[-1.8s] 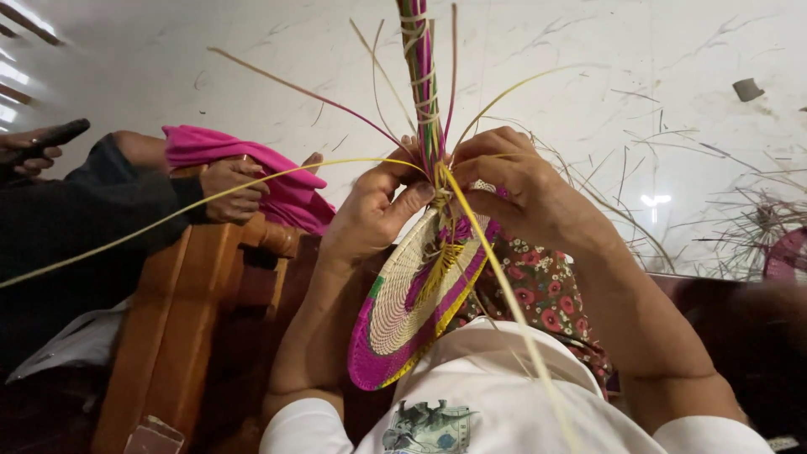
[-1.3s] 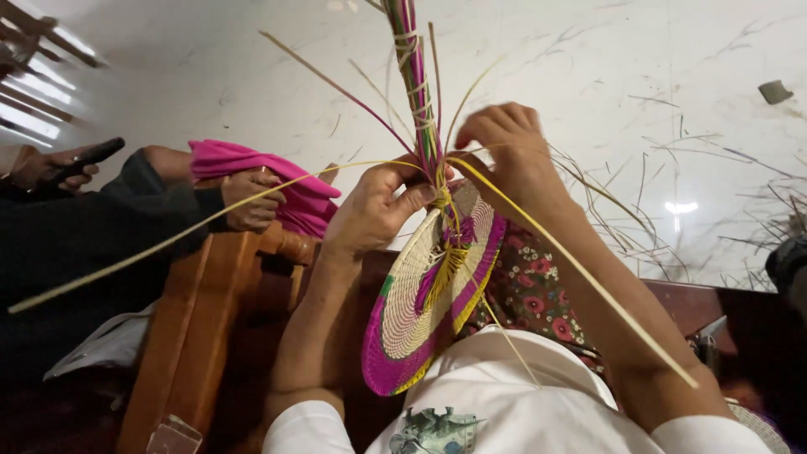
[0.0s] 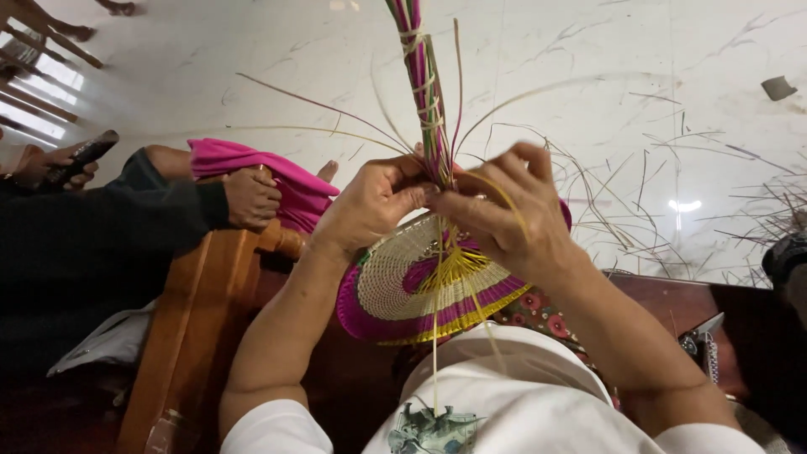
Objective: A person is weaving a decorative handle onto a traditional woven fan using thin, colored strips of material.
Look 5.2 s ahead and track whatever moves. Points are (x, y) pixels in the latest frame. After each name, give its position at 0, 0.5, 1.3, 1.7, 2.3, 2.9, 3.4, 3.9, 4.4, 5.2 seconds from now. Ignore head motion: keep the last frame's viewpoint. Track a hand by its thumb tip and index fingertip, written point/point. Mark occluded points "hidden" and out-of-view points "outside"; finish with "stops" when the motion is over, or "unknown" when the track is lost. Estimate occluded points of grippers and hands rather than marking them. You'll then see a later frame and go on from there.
woven magenta, cream and yellow fan with strip handle: (444, 259) (451, 242) (461, 247) (459, 250) (467, 253) (465, 251) (462, 248) (480, 253) (486, 244) (478, 270)
left hand: (445, 192)/(453, 190) (434, 174)/(449, 162) (458, 173)/(453, 194) (453, 176)/(466, 169) (456, 193)/(455, 188) (453, 185)/(452, 183) (459, 175)/(427, 200) (469, 190)/(460, 196) (449, 161)/(459, 132) (444, 163)/(467, 155)
right hand: (442, 207)/(435, 205) (465, 190)/(463, 167) (467, 201)/(466, 194) (479, 287)/(492, 289) (453, 161)/(452, 161) (470, 163)/(465, 152) (477, 231)/(473, 227) (507, 153)/(490, 153) (504, 264)/(481, 211) (487, 216)/(488, 205)

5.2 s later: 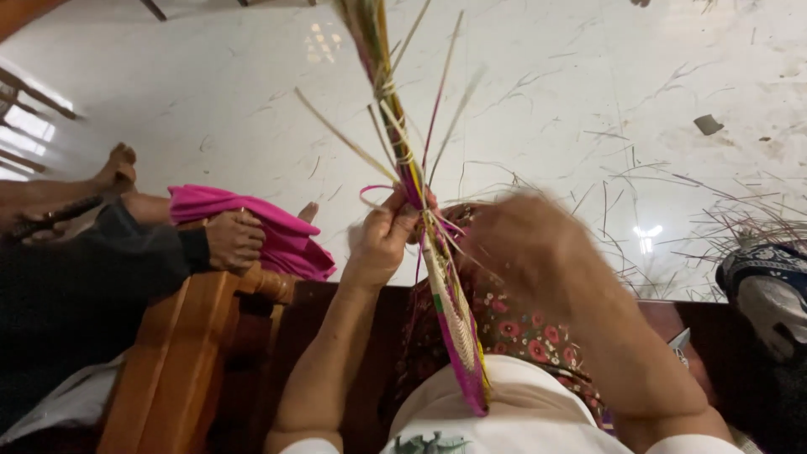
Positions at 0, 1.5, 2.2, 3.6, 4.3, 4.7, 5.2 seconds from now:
woven magenta, cream and yellow fan with strip handle: (454, 303) (470, 290) (473, 293) (476, 289) (482, 293) stops
left hand: (418, 204)/(438, 195) (442, 208)/(455, 200) (442, 204)/(449, 204) (452, 204)/(465, 193) (448, 214)/(452, 217) stops
right hand: (459, 252)/(459, 241) (438, 198)/(444, 183) (446, 226)/(452, 222) (499, 203)/(498, 204) (446, 199)/(448, 189) (485, 197)/(482, 197) (474, 204)/(464, 179)

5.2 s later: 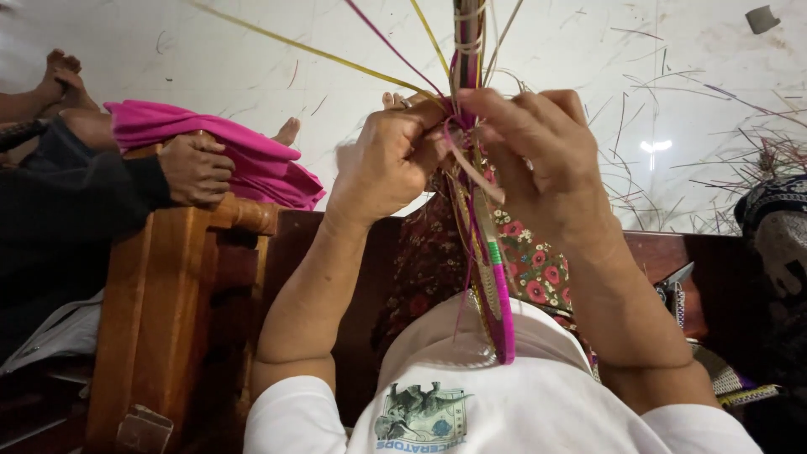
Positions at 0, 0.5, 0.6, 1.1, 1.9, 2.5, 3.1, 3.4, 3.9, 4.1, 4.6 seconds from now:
woven magenta, cream and yellow fan with strip handle: (487, 246) (484, 243) (484, 242) (481, 242) (482, 249) (494, 248) (431, 253) (430, 248) (434, 246) (436, 240) (442, 237)
left hand: (446, 138)/(449, 153) (459, 139)/(464, 144) (463, 145)/(468, 139) (459, 130)/(464, 133) (464, 132)/(461, 147) (474, 136)/(472, 119) (411, 136)/(437, 110) (421, 138)/(439, 116) (436, 152)/(441, 131) (434, 134)/(432, 139) (434, 124)/(439, 102)
right hand: (479, 135)/(468, 100) (476, 102)/(484, 92) (463, 83)/(494, 75) (469, 182)/(480, 177) (474, 161)/(490, 145) (473, 89)/(478, 98) (452, 140)/(433, 86) (454, 129)/(456, 127) (457, 137)/(458, 124) (464, 115)/(469, 111) (448, 49)/(456, 36)

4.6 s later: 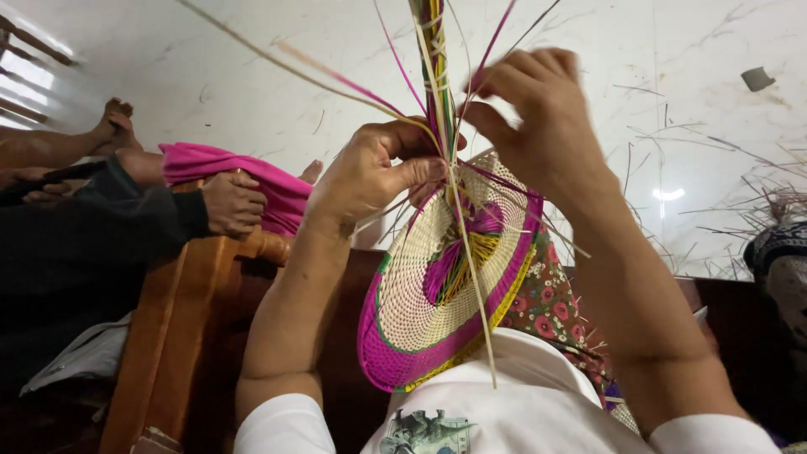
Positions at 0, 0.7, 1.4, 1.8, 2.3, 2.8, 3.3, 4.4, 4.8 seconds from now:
woven magenta, cream and yellow fan with strip handle: (454, 265) (446, 266) (452, 265) (469, 248) (477, 247) (471, 248) (469, 251) (482, 252) (481, 250)
left hand: (447, 166)/(452, 148) (443, 147)/(458, 141) (451, 164)/(465, 140) (445, 169)/(466, 150) (451, 188)/(462, 176) (448, 186)/(462, 171) (438, 185)/(434, 195) (472, 191)/(468, 196) (466, 192)/(454, 196)
right hand: (460, 106)/(467, 95) (438, 175)/(440, 163) (461, 136)/(461, 142) (506, 141)/(498, 115) (488, 162)/(491, 160) (474, 157)/(473, 147) (451, 178)/(448, 180) (460, 146)/(482, 148) (465, 175)/(473, 168)

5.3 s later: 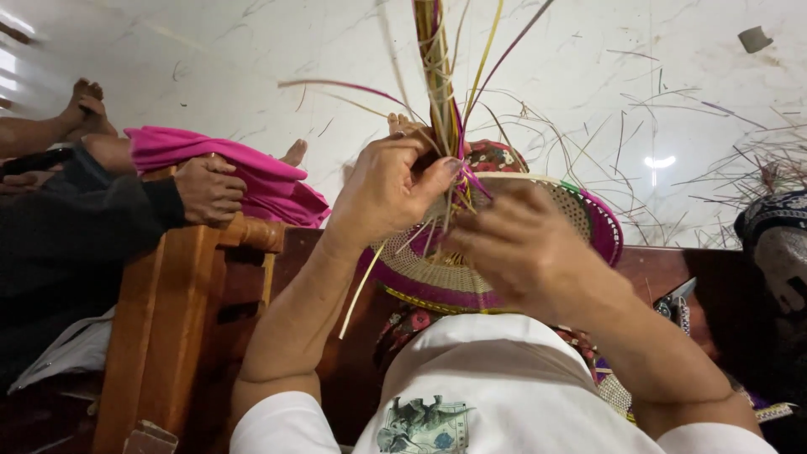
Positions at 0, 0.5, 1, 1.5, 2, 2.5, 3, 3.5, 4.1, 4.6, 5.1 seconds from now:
woven magenta, cream and yellow fan with strip handle: (477, 237) (477, 237) (482, 238) (481, 236) (488, 239) (483, 238) (474, 226) (434, 232) (420, 256) (419, 253) (421, 248)
left hand: (454, 163)/(432, 185) (448, 164)/(453, 162) (457, 183)/(454, 175) (453, 161)/(443, 177) (454, 161)/(436, 178) (446, 166)/(416, 193) (421, 140)/(428, 144) (394, 136)/(408, 118) (400, 160)/(418, 132) stops
right hand: (477, 238)/(447, 236) (459, 177)/(457, 168) (465, 131)/(477, 131) (453, 205)/(453, 206) (475, 194)/(481, 161) (469, 156)/(470, 157) (510, 159)/(519, 126) (403, 307)/(425, 246) (435, 167)/(430, 145) (436, 157)/(431, 144) (438, 127)/(439, 121)

